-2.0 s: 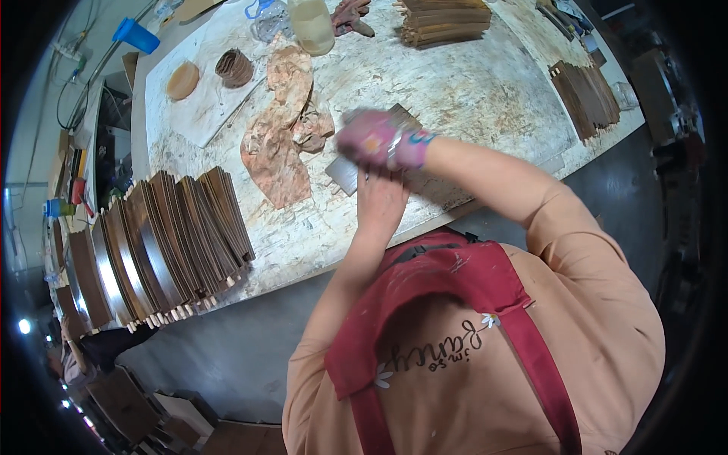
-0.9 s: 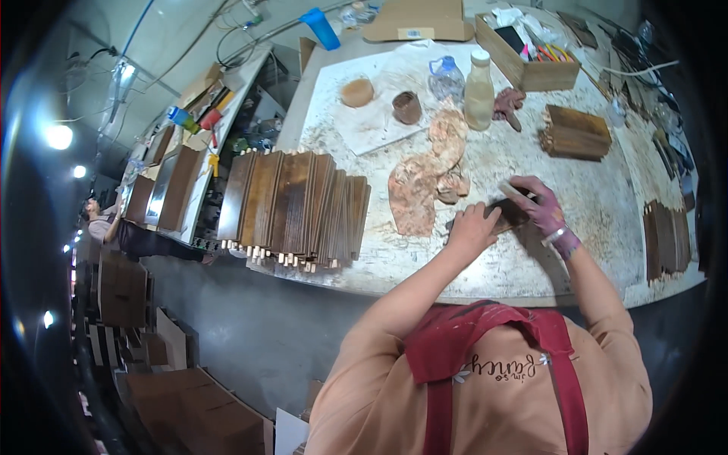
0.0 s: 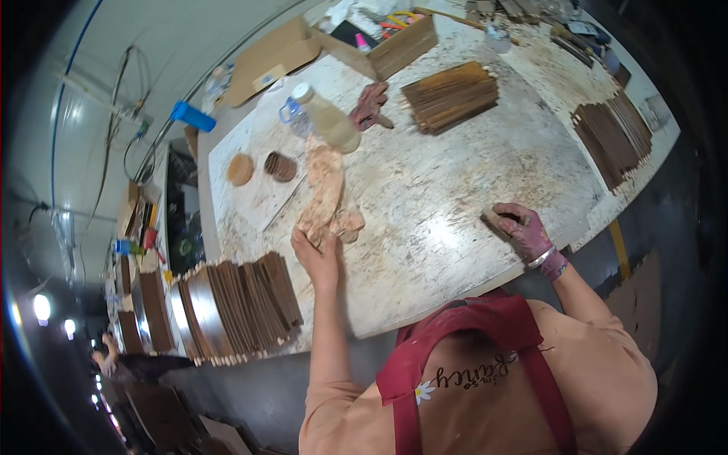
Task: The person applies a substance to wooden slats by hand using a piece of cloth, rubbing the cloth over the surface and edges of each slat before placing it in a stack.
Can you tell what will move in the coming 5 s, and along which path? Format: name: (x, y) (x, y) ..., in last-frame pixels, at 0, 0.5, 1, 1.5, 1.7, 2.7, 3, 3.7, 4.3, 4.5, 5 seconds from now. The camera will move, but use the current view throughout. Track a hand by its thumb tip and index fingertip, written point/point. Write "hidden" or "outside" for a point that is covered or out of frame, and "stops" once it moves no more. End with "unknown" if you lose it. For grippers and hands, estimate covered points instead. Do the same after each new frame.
small brown sanding block: (495, 222) (509, 183) (496, 90) (508, 114) (516, 152) (442, 149) (309, 152) (292, 146) (282, 154) stops
stained peach cloth: (326, 202) (377, 133) (373, 142) stops
stack of wooden slats: (450, 99) (450, 99) (444, 104) (456, 119) (455, 163) (440, 243) stops
golden-brown wooden slat: (447, 89) (447, 89) (440, 96) (452, 110) (454, 154) (436, 242) stops
left hand: (329, 237)/(298, 227) (376, 156)/(372, 131) (375, 110)/(398, 114) (391, 126)/(409, 133) (384, 183)/(406, 182) (308, 201)/(312, 203) (268, 156)/(269, 160) (251, 155)/(253, 158) (244, 152)/(248, 156) (243, 153)/(248, 156) (259, 157)/(259, 157)
right hand: (498, 222)/(495, 211) (519, 173)/(508, 165) (509, 87)/(500, 84) (516, 106)/(503, 109) (522, 142)/(502, 144) (445, 136)/(427, 130) (304, 147)/(305, 148) (295, 152)/(286, 144) (286, 149)/(281, 150) (285, 148)/(286, 143) (276, 148)/(283, 152)

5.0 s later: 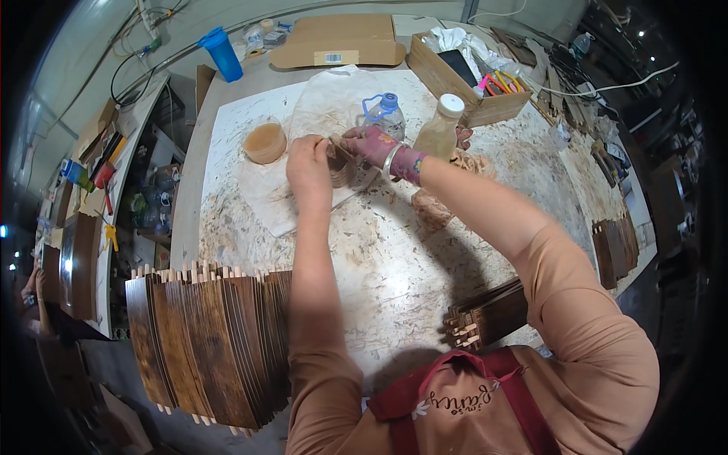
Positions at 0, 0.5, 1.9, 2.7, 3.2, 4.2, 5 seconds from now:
small brown sanding block: (342, 147) (350, 149) (561, 277) (550, 327) (532, 311) hidden (535, 266)
stained peach cloth: (447, 193) (447, 193) (447, 193) (447, 193) (447, 193) (447, 193) (456, 268)
thin stirring stick: (331, 148) hidden (335, 169) stops
left hand: (320, 142)/(318, 141) (330, 145)/(328, 144) (499, 330)/(514, 297) (504, 302)/(510, 273) (504, 303)/(507, 270) (522, 349)/(516, 331) (458, 257)/(447, 250)
right hand: (341, 141)/(342, 149) (347, 144)/(348, 153) (569, 277)/(556, 268) (547, 342)/(551, 316) (529, 319)/(533, 307) (481, 291)/(476, 284) (550, 263)/(531, 255)

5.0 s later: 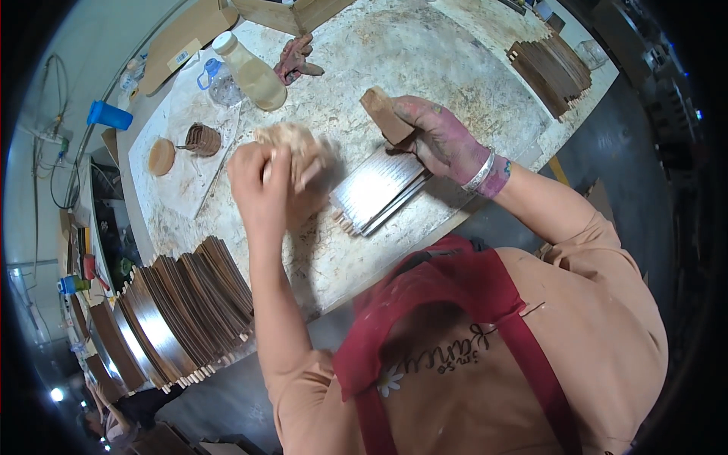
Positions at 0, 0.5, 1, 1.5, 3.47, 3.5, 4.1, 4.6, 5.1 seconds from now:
small brown sanding block: (387, 116) (373, 122) (372, 126) (308, 250) (371, 137) (405, 118) (488, 121) (432, 119) (475, 178)
stained peach cloth: (298, 165) (334, 194) (340, 202) (358, 156) (346, 107) stops
golden-brown wooden slat: (378, 184) (378, 184) (378, 184) (378, 184) (378, 184) (378, 184) (381, 171) (392, 164) (389, 171)
left hand: (292, 154)/(286, 154) (335, 208)/(332, 190) (356, 226)/(369, 204) (350, 160)/(382, 136) (371, 88)/(362, 56) (361, 97)/(351, 70) (366, 161)/(360, 145) (388, 198)/(380, 159) (381, 177)/(374, 140)
right hand: (399, 103)/(380, 108) (382, 105)/(369, 115) (379, 107)/(367, 118) (310, 275)/(295, 244) (375, 163)/(354, 151) (416, 131)/(391, 122) (506, 113)/(478, 104) (433, 112)/(428, 113) (474, 179)/(465, 168)

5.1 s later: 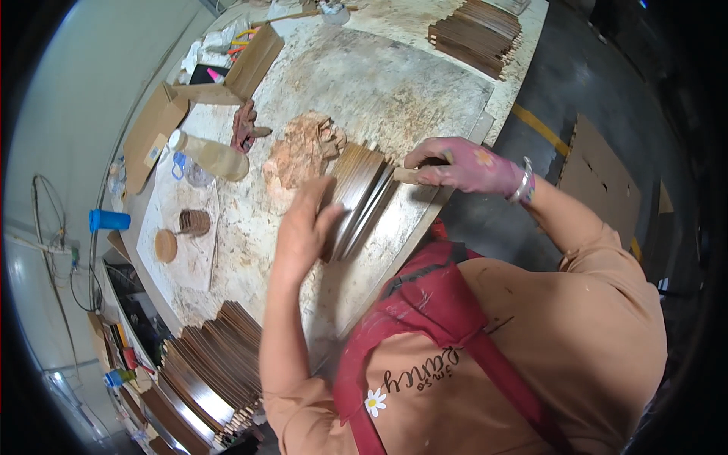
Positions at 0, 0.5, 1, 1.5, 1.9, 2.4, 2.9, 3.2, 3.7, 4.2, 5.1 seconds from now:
small brown sanding block: (416, 177) (351, 235) (389, 122) (375, 114) (362, 107) (349, 136) (347, 135) (345, 136) (342, 144) (284, 299) (278, 279)
stained peach cloth: (301, 156) (301, 156) (301, 156) (301, 156) (309, 144) (330, 195) (299, 244) (335, 223) (330, 252) (318, 211) (297, 140)
left hand: (339, 205)/(324, 176) (336, 202)/(328, 172) (362, 208)/(348, 188) (393, 224)/(373, 207) (299, 151)/(292, 137) (314, 176)/(309, 162) (292, 245)/(284, 233) (319, 236)/(307, 212) (342, 267)/(339, 243) (314, 209)/(333, 173) (312, 114)/(296, 76)
right hand: (410, 180)/(408, 171) (362, 233)/(347, 231) (395, 127)/(383, 107) (312, 225)/(308, 211) (365, 106)/(354, 97) (363, 122)/(347, 128) (358, 128)/(345, 130) (356, 123)/(346, 129) (351, 129)/(341, 135) (299, 311)/(292, 299) (282, 283)/(280, 275)

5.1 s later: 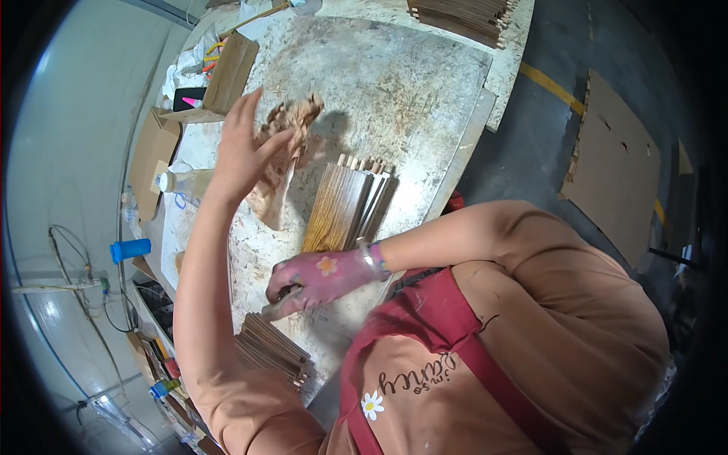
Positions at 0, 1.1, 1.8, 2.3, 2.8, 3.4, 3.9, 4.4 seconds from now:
small brown sanding block: (280, 307) (368, 142) (298, 186) (294, 163) (351, 142) (354, 139) (360, 155) (416, 179)
golden-brown wooden slat: (336, 212) (302, 226) (279, 240) (298, 224) (278, 306) (279, 323) (284, 328) (284, 328)
left hand: (287, 132)/(263, 94) (308, 265)/(281, 205) (309, 250)/(248, 253) (319, 255)/(265, 233) (297, 304)/(263, 313) (293, 292)/(269, 294) (365, 233)/(335, 210) (357, 225)/(330, 199)
right hand: (283, 313)/(283, 300) (375, 135)/(360, 127) (317, 190)/(293, 172) (299, 165)/(284, 155) (348, 138)/(338, 138) (356, 133)/(349, 134) (360, 151)/(356, 140) (415, 179)/(410, 161)

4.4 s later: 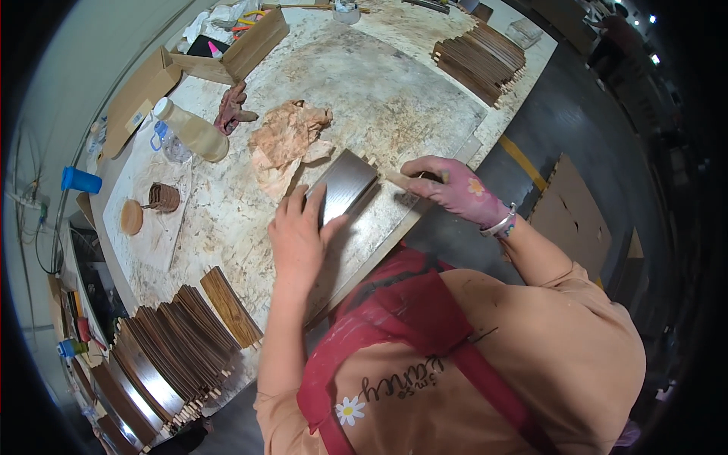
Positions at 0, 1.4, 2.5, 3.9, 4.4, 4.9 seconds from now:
small brown sanding block: (406, 183) hidden (325, 163) (272, 294) (274, 259) (400, 135)
stained peach cloth: (289, 142) (289, 142) (285, 148) (337, 194) (311, 119) (311, 119)
glossy brown wooden slat: (334, 195) (323, 204) (323, 204) (323, 204) (323, 204) (309, 190)
left hand: (335, 215)/(316, 184) (390, 231)/(371, 205) (280, 154)/(280, 142) (327, 199)/(357, 172) (300, 118)/(296, 81) (304, 210)/(295, 181)
right hand: (408, 181)/(403, 169) (321, 259)/(300, 263) (341, 151)/(324, 149) (277, 300)/(259, 289) (282, 260)/(268, 250) (413, 129)/(396, 119)

